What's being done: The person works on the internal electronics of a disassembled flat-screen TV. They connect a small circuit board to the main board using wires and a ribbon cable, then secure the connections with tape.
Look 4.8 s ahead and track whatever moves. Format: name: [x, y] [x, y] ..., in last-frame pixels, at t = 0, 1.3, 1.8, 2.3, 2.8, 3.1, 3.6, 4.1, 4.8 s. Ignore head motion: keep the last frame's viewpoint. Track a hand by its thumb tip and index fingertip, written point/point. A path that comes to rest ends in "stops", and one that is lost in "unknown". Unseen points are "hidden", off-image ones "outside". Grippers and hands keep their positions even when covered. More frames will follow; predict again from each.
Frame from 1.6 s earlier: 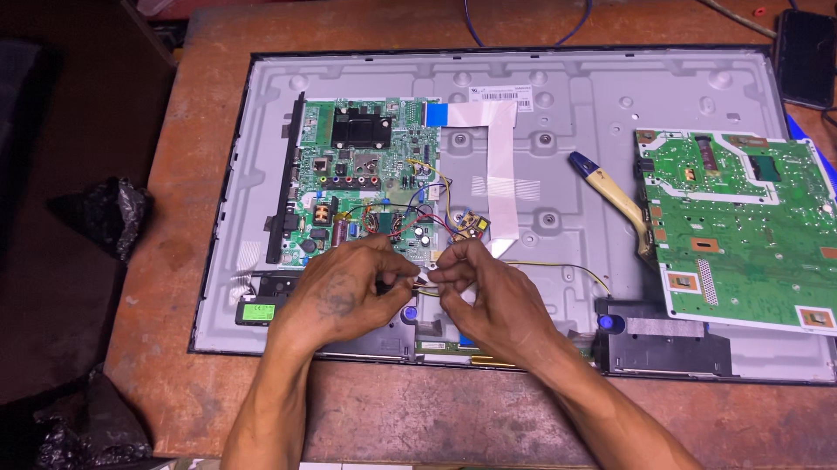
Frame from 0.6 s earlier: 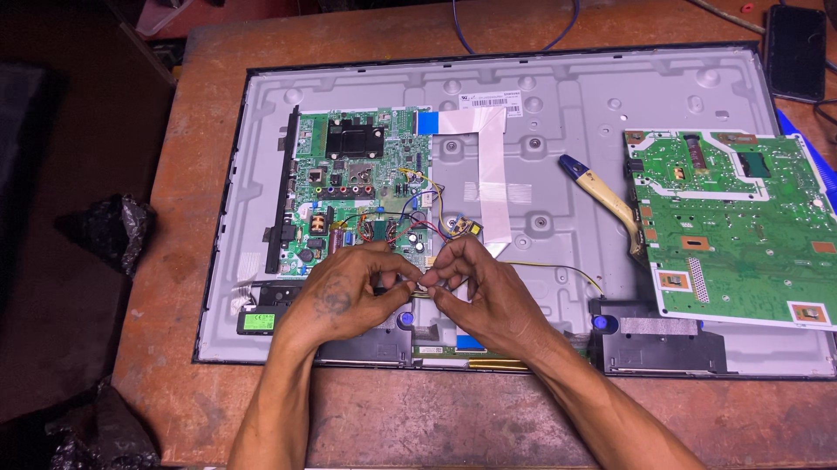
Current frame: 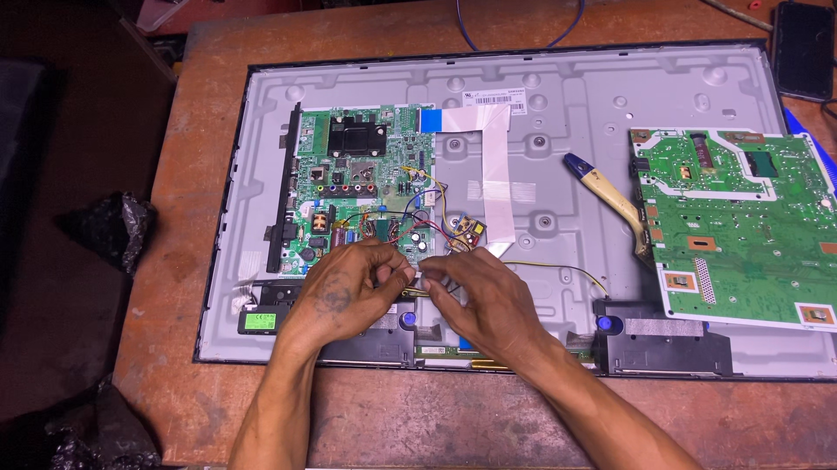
left hand: [405, 277]/[407, 284] [390, 280]/[394, 287] [386, 281]/[387, 295] [400, 277]/[400, 284] [405, 272]/[403, 276] [408, 275]/[408, 272] [404, 275]/[408, 272] [400, 273]/[408, 273] [406, 276]/[407, 277]
right hand: [428, 281]/[418, 267] [426, 277]/[428, 278] [430, 276]/[419, 276] [422, 275]/[425, 275] [425, 295]/[419, 291] [415, 345]/[409, 286] [448, 332]/[416, 290] [450, 324]/[415, 291] [442, 333]/[415, 291]

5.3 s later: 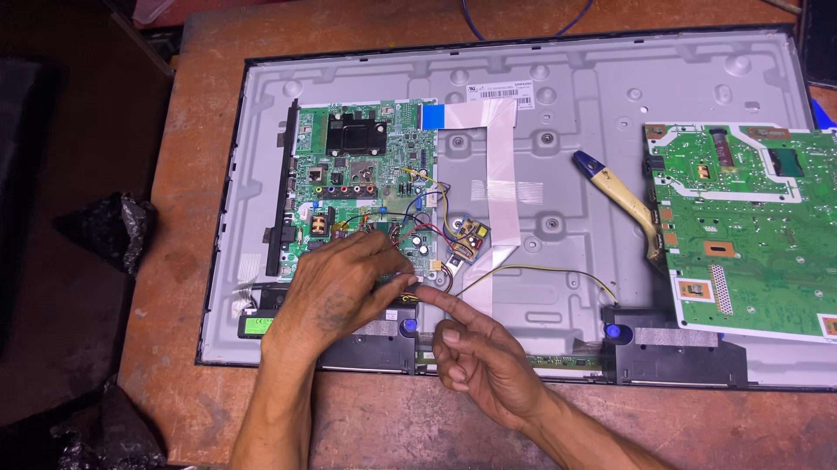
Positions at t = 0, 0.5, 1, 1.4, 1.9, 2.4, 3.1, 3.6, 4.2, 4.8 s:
left hand: [409, 277]/[401, 271] [397, 281]/[402, 273] [398, 286]/[417, 281] [398, 286]/[415, 279] [407, 286]/[408, 277] [412, 284]/[408, 279] [412, 281]/[402, 275] [410, 281]/[412, 273] [413, 282]/[409, 275] [413, 276]/[404, 273]

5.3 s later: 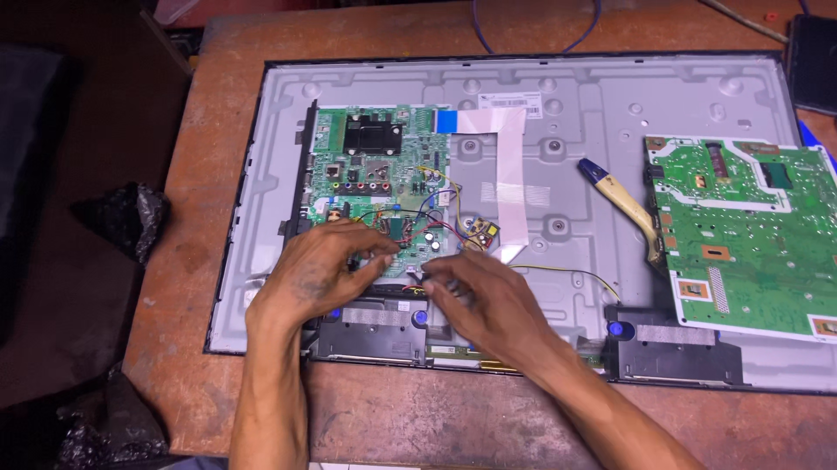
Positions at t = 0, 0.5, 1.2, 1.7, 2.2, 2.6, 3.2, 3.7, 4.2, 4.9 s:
small circuit board with yellow transformer and wires: [481, 234] [481, 234] [481, 234] [481, 234] [481, 234] [481, 234] [481, 234] [473, 237] [498, 224] [492, 227]
left hand: [387, 257]/[397, 254] [366, 252]/[379, 247] [360, 246]/[377, 243] [365, 248]/[377, 238] [368, 249]/[383, 237] [376, 244]/[387, 234] [338, 205]/[345, 188] [342, 217]/[358, 217] [324, 224]/[345, 221] [317, 221]/[337, 214]
right hand: [431, 288]/[421, 266] [417, 271]/[421, 272] [423, 271]/[427, 269] [437, 304]/[418, 283] [445, 309]/[429, 288] [444, 309]/[433, 290] [461, 279]/[467, 230] [464, 246]/[480, 201] [474, 240]/[515, 180] [473, 240]/[492, 196]

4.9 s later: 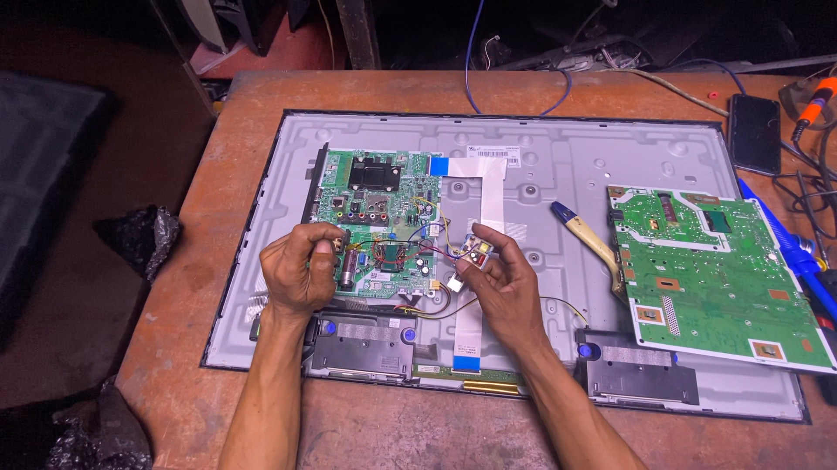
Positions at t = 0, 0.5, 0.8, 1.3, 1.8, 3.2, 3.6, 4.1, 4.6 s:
left hand: [322, 242]/[340, 238] [348, 242]/[356, 233] [365, 253]/[370, 243] [365, 250]/[363, 251] [374, 252]/[364, 256] [367, 248]/[365, 250] [386, 257]/[391, 248] [415, 273]/[419, 251] [389, 256]/[389, 242]
right hand: [458, 267]/[476, 231] [458, 268]/[474, 233] [456, 268]/[473, 232] [458, 269]/[475, 235] [457, 273]/[473, 239] [467, 260]/[480, 231] [467, 265]/[488, 233] [470, 257]/[492, 224] [473, 259]/[479, 228]

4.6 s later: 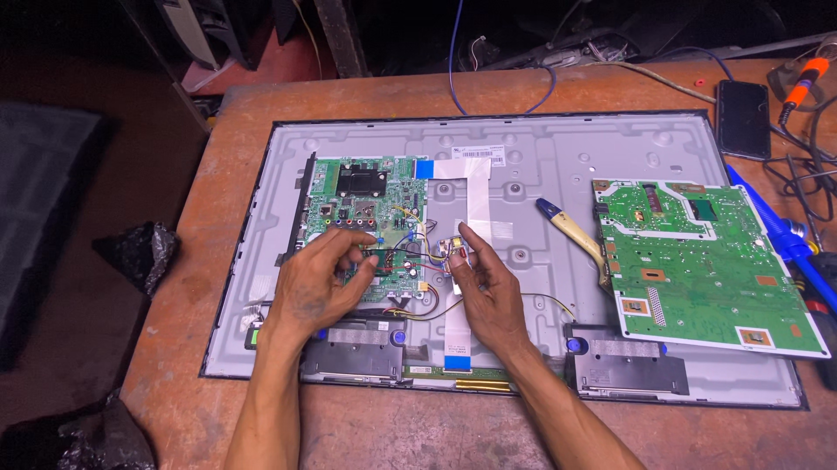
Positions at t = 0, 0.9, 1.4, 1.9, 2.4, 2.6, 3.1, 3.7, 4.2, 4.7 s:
small circuit board with yellow transformer and wires: [454, 252] [436, 273] [451, 264] [459, 258] [457, 251] [456, 256] [453, 276] [463, 262] [453, 264] [455, 258]
yellow-black speaker wires with white plug: [395, 308] [395, 308] [395, 308] [395, 308] [395, 308] [395, 308] [395, 308] [409, 315] [414, 313] [439, 312]
left hand: [373, 260]/[374, 247] [407, 277]/[415, 265] [411, 289]/[423, 278] [404, 267]/[421, 249] [374, 249]/[379, 222] [396, 255]/[403, 226] [393, 261]/[402, 240] [422, 327]/[427, 314] [425, 316]/[420, 300] [427, 323]/[433, 321]
right hand: [458, 260]/[464, 228] [450, 294]/[439, 238] [464, 284]/[459, 234] [467, 286]/[461, 233] [466, 276]/[461, 233] [462, 277]/[457, 238] [453, 294]/[453, 260] [457, 278]/[467, 248] [452, 283]/[453, 246] [456, 276]/[460, 238]

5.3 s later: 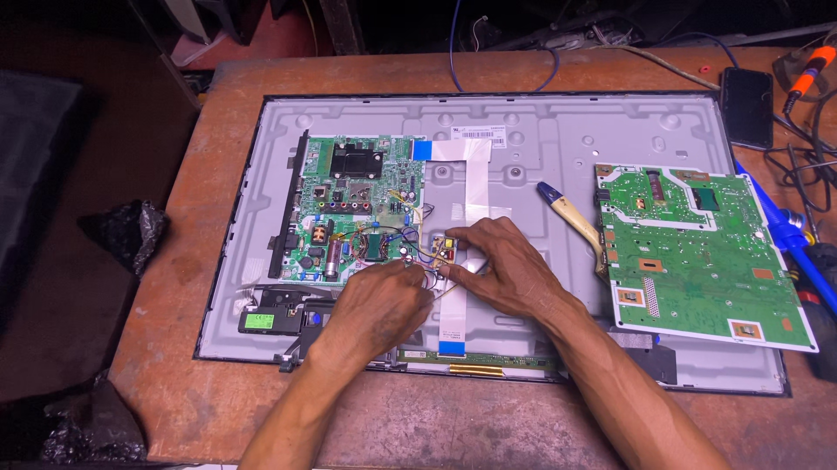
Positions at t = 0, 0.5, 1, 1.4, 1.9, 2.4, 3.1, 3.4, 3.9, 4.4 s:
small circuit board with yellow transformer and wires: [445, 251] [449, 259] [446, 270] [446, 271] [442, 273] [446, 267] [450, 266] [443, 272] [437, 277] [436, 275]
yellow-black speaker wires with white plug: [434, 296] [433, 312] [430, 315] [429, 306] [426, 309] stops
left hand: [425, 306]/[416, 306] [427, 319]/[410, 320] [426, 320]/[410, 328] [427, 302]/[409, 301] [417, 299]/[405, 298] [410, 295]/[401, 291] [418, 276]/[402, 286] [418, 270]/[400, 284] [416, 295]/[402, 300] [418, 300]/[414, 304]
right hand: [443, 271]/[446, 234] [449, 275]/[451, 242] [448, 286]/[451, 258] [446, 287]/[450, 257] [445, 291]/[442, 261] [445, 285]/[448, 254] [448, 282]/[446, 251] [447, 290]/[437, 261] [443, 294]/[429, 262] [443, 290]/[440, 261]

